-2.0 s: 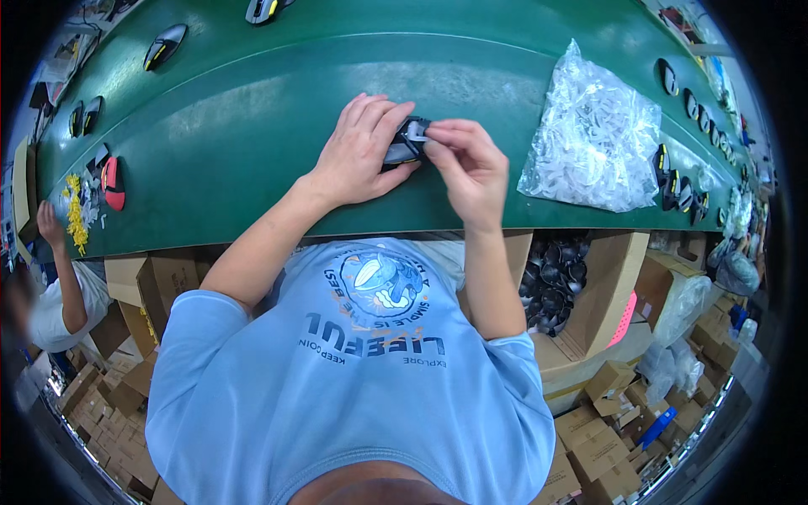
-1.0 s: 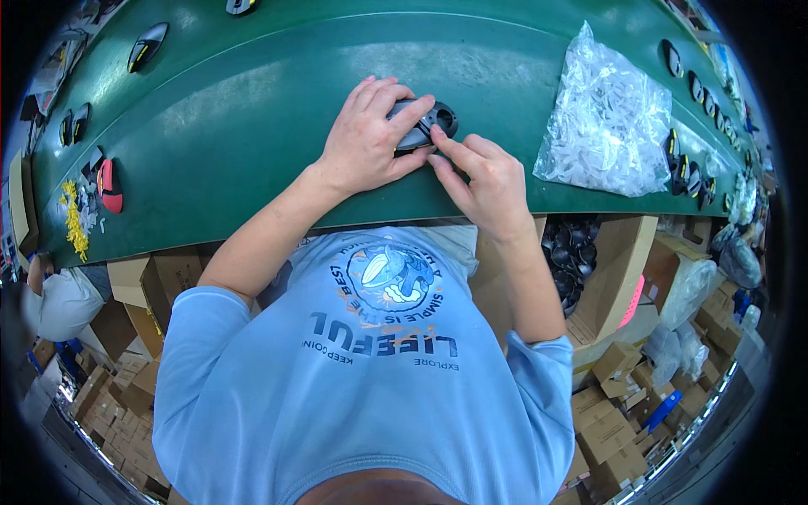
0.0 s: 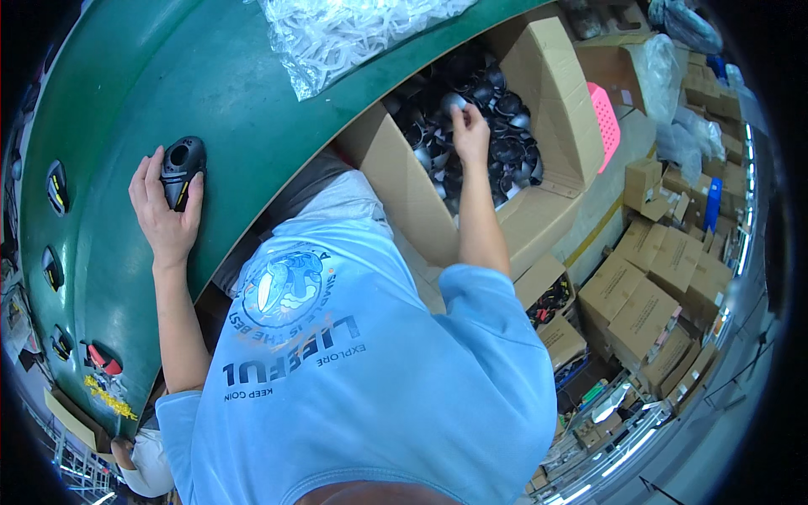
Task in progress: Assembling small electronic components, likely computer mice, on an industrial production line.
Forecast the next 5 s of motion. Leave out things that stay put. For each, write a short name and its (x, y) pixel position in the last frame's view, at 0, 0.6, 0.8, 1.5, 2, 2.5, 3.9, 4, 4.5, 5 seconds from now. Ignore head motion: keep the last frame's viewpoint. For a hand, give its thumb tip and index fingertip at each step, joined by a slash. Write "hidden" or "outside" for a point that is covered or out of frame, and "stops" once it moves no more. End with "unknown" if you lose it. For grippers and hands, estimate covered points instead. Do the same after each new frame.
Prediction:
black and gray mouse with yellow buttons: (181, 172) (212, 174) (215, 175) (216, 172) (218, 169) (218, 169) (194, 182) (211, 170) (199, 171) (184, 160)
curved gray mouse cover: (454, 104) (222, 159) (214, 152) (228, 142) (223, 135) (231, 146) (221, 149) (221, 150) (213, 156) (190, 145)
left hand: (191, 173)/(160, 145) (232, 184)/(195, 149) (235, 184)/(196, 151) unknown
right hand: (452, 104)/(456, 105) (210, 144)/(218, 138) (198, 139)/(182, 127) (237, 168)/(221, 137) (236, 163)/(202, 125) (247, 169)/(220, 141) (243, 166)/(221, 132) (238, 170)/(214, 133) (224, 170)/(204, 137) (209, 155)/(194, 122)

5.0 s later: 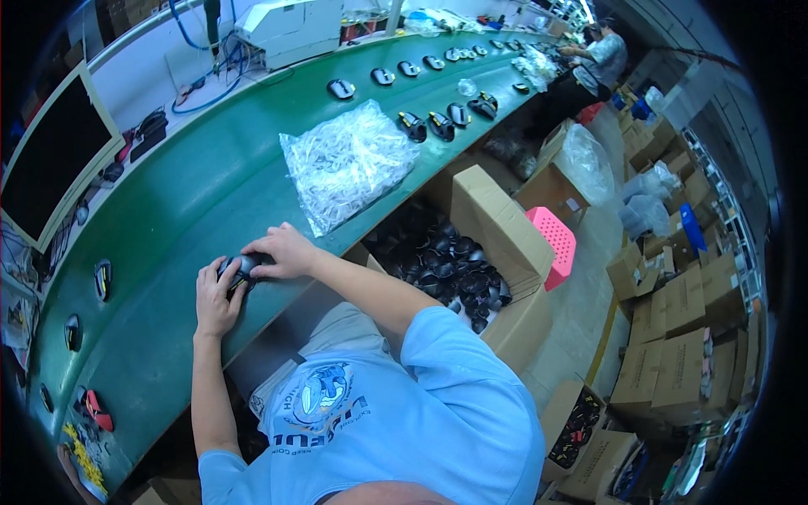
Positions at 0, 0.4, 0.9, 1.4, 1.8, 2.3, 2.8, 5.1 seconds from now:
black and gray mouse with yellow buttons: (235, 274) (235, 273) (197, 249) (210, 271) (215, 271) (230, 267) (241, 267) (239, 275)
left hand: (242, 285)/(236, 259) (237, 282)/(229, 257) (178, 256)/(197, 230) (197, 277)/(211, 255) (198, 274)/(216, 254) (208, 268)/(228, 247) (222, 264)/(235, 244) (218, 271)/(234, 253)
right hand: (253, 275)/(246, 252) (258, 280)/(249, 247) (274, 273)/(264, 250) (273, 287)/(266, 273) (311, 305)/(258, 321) (378, 309)/(312, 295) (407, 373)/(376, 401) (525, 141)/(483, 94)

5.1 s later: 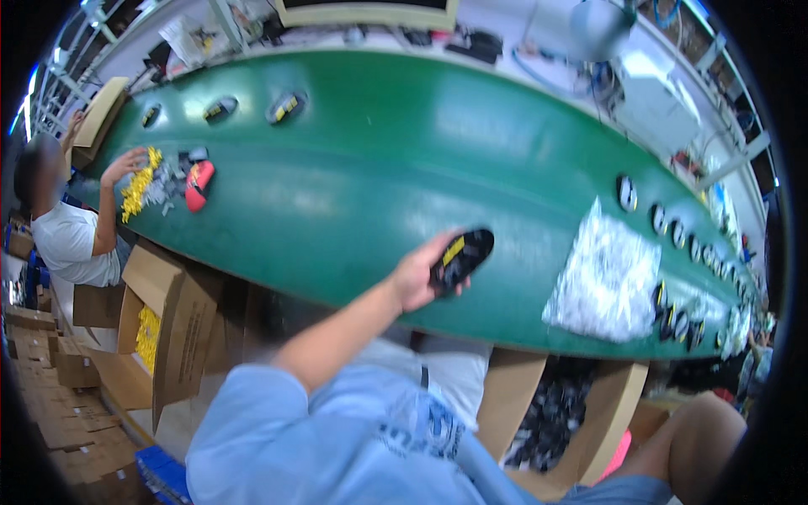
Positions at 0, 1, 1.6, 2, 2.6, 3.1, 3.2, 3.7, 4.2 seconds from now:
black and gray mouse with yellow buttons: (461, 260) (444, 115) stops
black and gray mouse with yellow buttons: (627, 193) (627, 193) (611, 161) (452, 202) (450, 235) (460, 251) (472, 257) (479, 265) (477, 264)
small translucent plastic insert: hidden hidden hidden hidden hidden (574, 246) (546, 246) (495, 252) (483, 257)
left hand: (444, 230)/(470, 231) (433, 162)/(434, 120) (450, 219)/(458, 188) (423, 180)/(428, 166) (428, 245)/(438, 197) (436, 261)/(460, 220) (446, 265)/(473, 226) (455, 277)/(481, 237) (459, 280)/(483, 240)

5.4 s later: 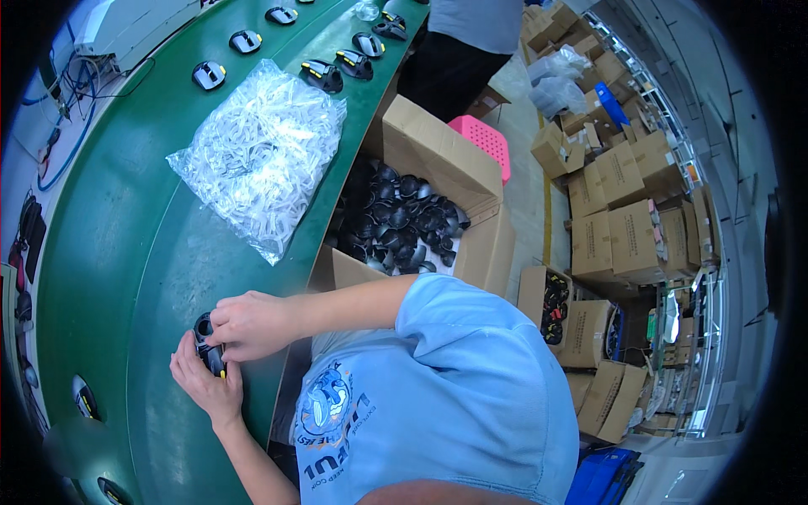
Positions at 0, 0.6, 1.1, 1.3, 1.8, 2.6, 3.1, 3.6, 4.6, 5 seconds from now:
black and gray mouse with yellow buttons: (210, 345) (218, 345) (213, 350) (210, 351) (198, 352) (200, 360) (213, 343) (224, 347) stops
curved gray mouse cover: hidden hidden hidden hidden hidden (359, 200) (204, 328) (220, 338) (230, 323) (231, 324)
left hand: (227, 348)/(189, 331) (233, 347)/(192, 327) (230, 351)/(191, 335) (226, 355)/(189, 338) (208, 351)/(177, 337) (210, 358)/(177, 343) (229, 345)/(179, 332) (243, 347)/(181, 325) stops
right hand: (229, 358)/(216, 345) (220, 338)/(219, 331) (215, 346)/(215, 338) (226, 356)/(214, 346) (253, 327)/(238, 314) (368, 196)/(368, 190) (222, 325)/(213, 319) (244, 343)/(210, 344) (250, 334)/(215, 319) (250, 332)/(216, 322)

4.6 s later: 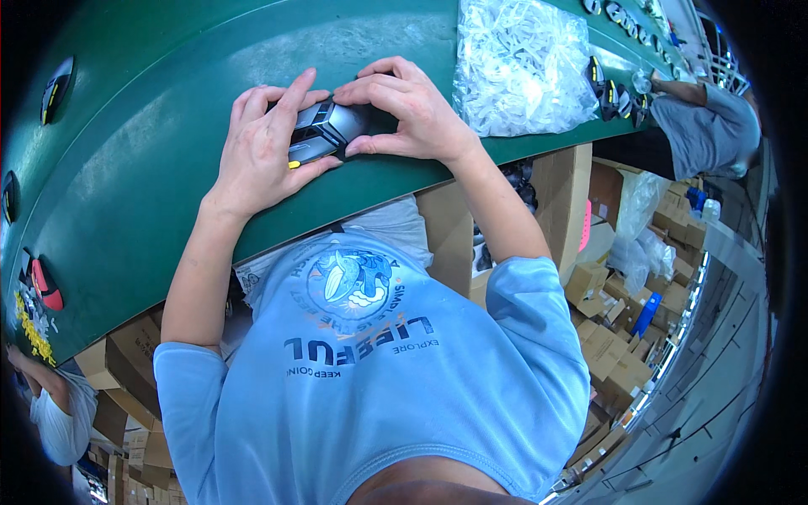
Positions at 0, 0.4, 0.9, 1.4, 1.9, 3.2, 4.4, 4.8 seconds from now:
curved gray mouse cover: (350, 121) (349, 123) (349, 125) (341, 124) (335, 121) (332, 113) stops
left hand: (326, 157)/(318, 66) (326, 156)/(320, 68) (330, 162)/(325, 72) (327, 161)/(325, 74) (239, 76)/(239, 157) (326, 139)/(303, 84) (346, 7)/(310, 92) (302, 44)/(285, 90)
right hand: (352, 150)/(343, 101) (353, 149)/(340, 104) (357, 156)/(346, 107) (351, 153)/(336, 110) (342, 145)/(330, 100) (347, 130)/(330, 93) (318, 143)/(329, 82) (315, 142)/(329, 82)

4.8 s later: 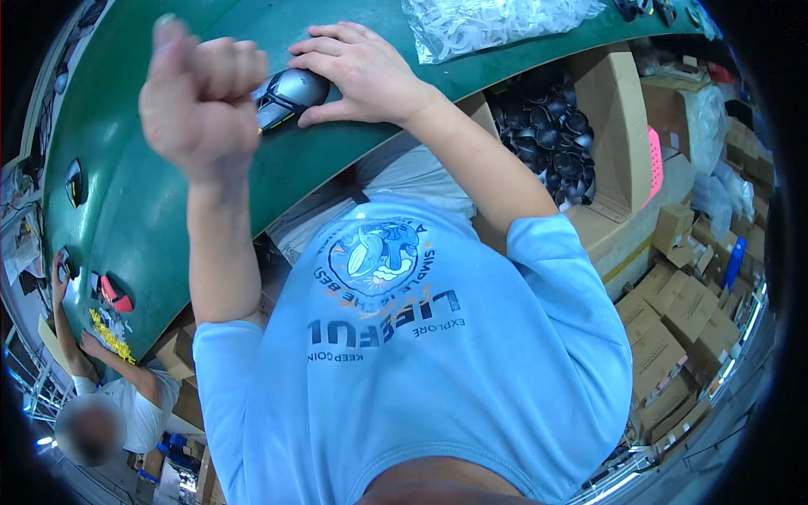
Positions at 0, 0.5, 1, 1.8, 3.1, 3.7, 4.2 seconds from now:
black and gray mouse with yellow buttons: (288, 100) (179, 60) (140, 61) stops
black and gray mouse with yellow buttons: hidden outside outside (263, 120) (279, 95) (281, 93) (274, 98)
curved gray mouse cover: (304, 87) (185, 42) (149, 43) stops
small translucent plastic insert: hidden hidden hidden hidden hidden outside (285, 76)
left hand: (176, 62)/(193, 92) (183, 62)/(164, 46) outside (252, 127)/(234, 84) (282, 111)/(271, 68) (284, 109)/(273, 66) (297, 104)/(264, 59)
right hand: (305, 115)/(296, 60) (312, 116)/(297, 57) outside outside outside outside (297, 61)/(282, 53)

